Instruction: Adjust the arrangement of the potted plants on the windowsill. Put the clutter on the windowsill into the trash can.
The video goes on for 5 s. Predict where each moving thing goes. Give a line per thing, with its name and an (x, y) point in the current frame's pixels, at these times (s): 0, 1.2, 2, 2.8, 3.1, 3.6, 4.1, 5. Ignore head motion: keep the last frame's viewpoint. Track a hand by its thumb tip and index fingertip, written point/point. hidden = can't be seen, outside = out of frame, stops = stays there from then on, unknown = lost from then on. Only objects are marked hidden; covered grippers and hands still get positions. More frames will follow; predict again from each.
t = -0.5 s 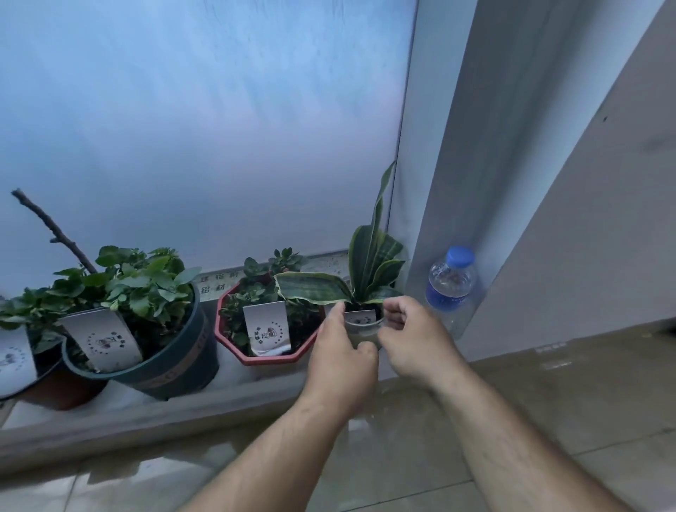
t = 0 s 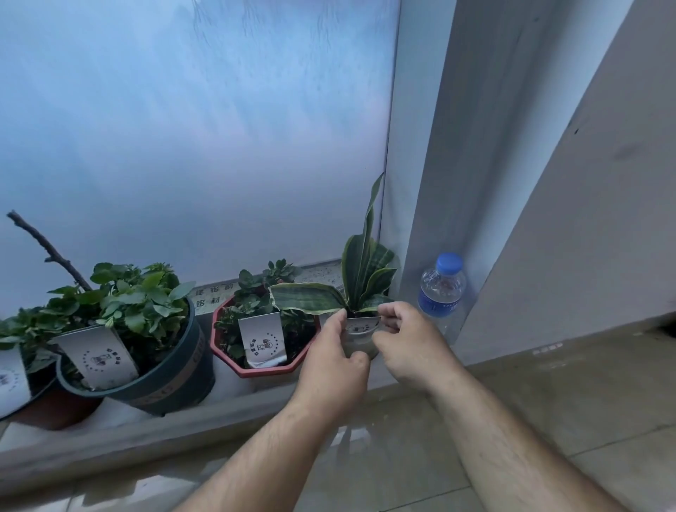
clear water bottle with blue cap: (439, 298) (430, 300) (228, 423) outside outside outside stops
left hand: (357, 353)/(343, 304) (320, 323)/(323, 295) (102, 396)/(112, 357) unknown
right hand: (378, 334)/(374, 306) (430, 274)/(435, 247) (137, 411)/(154, 355) unknown

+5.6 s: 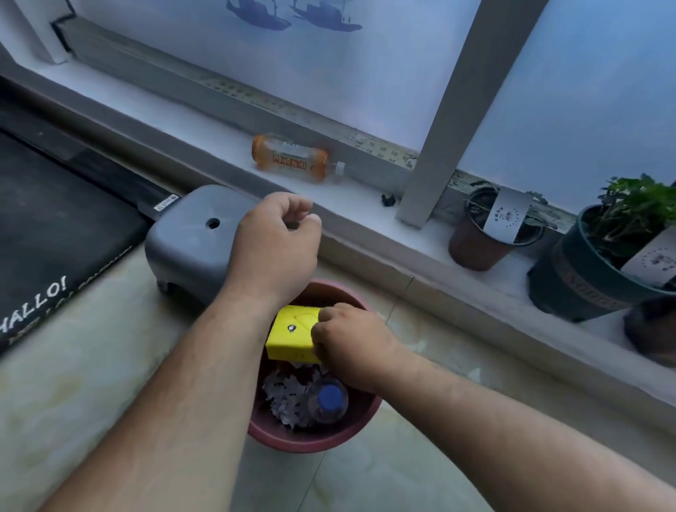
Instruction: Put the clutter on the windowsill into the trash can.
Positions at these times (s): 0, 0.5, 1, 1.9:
yellow smiley-face packet: (298, 335) (313, 364) stops
dark red plastic trash can: (309, 369) (309, 369) (310, 358) (371, 280)
left hand: (312, 213)/(312, 200) (276, 279)/(268, 263) (231, 338)/(249, 337) (315, 263)/(321, 255)
right hand: (318, 351)/(323, 345) (417, 358)/(415, 357) (399, 401)/(389, 391) (439, 293)/(431, 285)

